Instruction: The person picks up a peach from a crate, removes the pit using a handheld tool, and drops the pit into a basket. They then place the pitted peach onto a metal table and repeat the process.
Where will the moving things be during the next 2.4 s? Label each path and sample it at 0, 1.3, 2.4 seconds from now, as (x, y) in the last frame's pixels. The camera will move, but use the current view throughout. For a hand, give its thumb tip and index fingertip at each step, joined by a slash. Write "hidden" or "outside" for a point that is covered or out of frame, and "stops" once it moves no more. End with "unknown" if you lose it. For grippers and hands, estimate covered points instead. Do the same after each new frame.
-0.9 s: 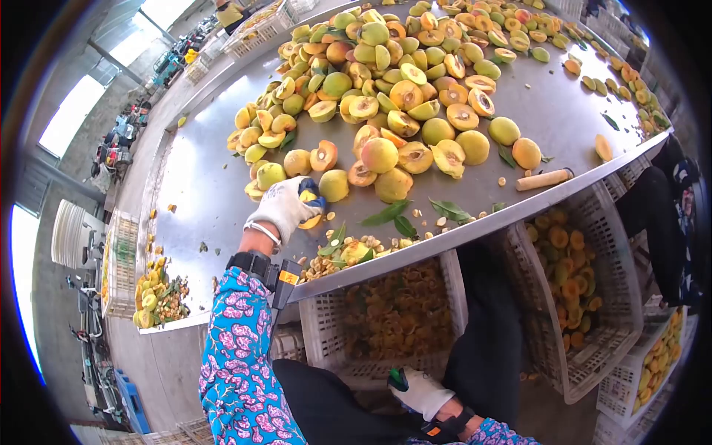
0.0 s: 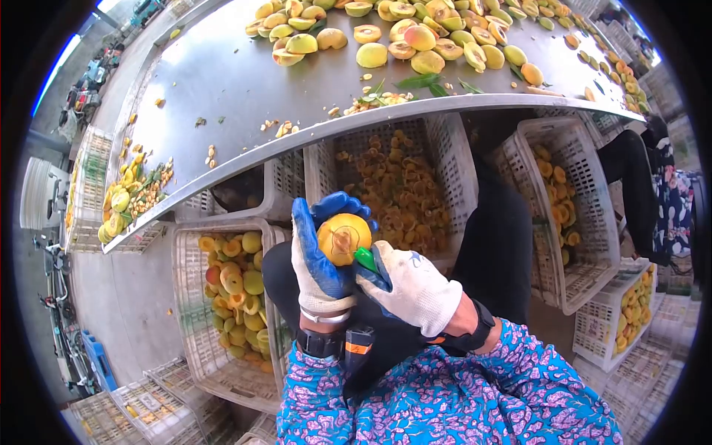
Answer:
yellow peach half: (344, 238) (367, 244) (386, 253)
green-handled pitting tool: (365, 259) (373, 265) (394, 270)
left hand: (293, 209)/(341, 201) (339, 208)/(371, 215) (382, 209)/(399, 236)
right hand: (360, 280)/(376, 263) (367, 285)/(369, 275) (392, 282)/(385, 307)

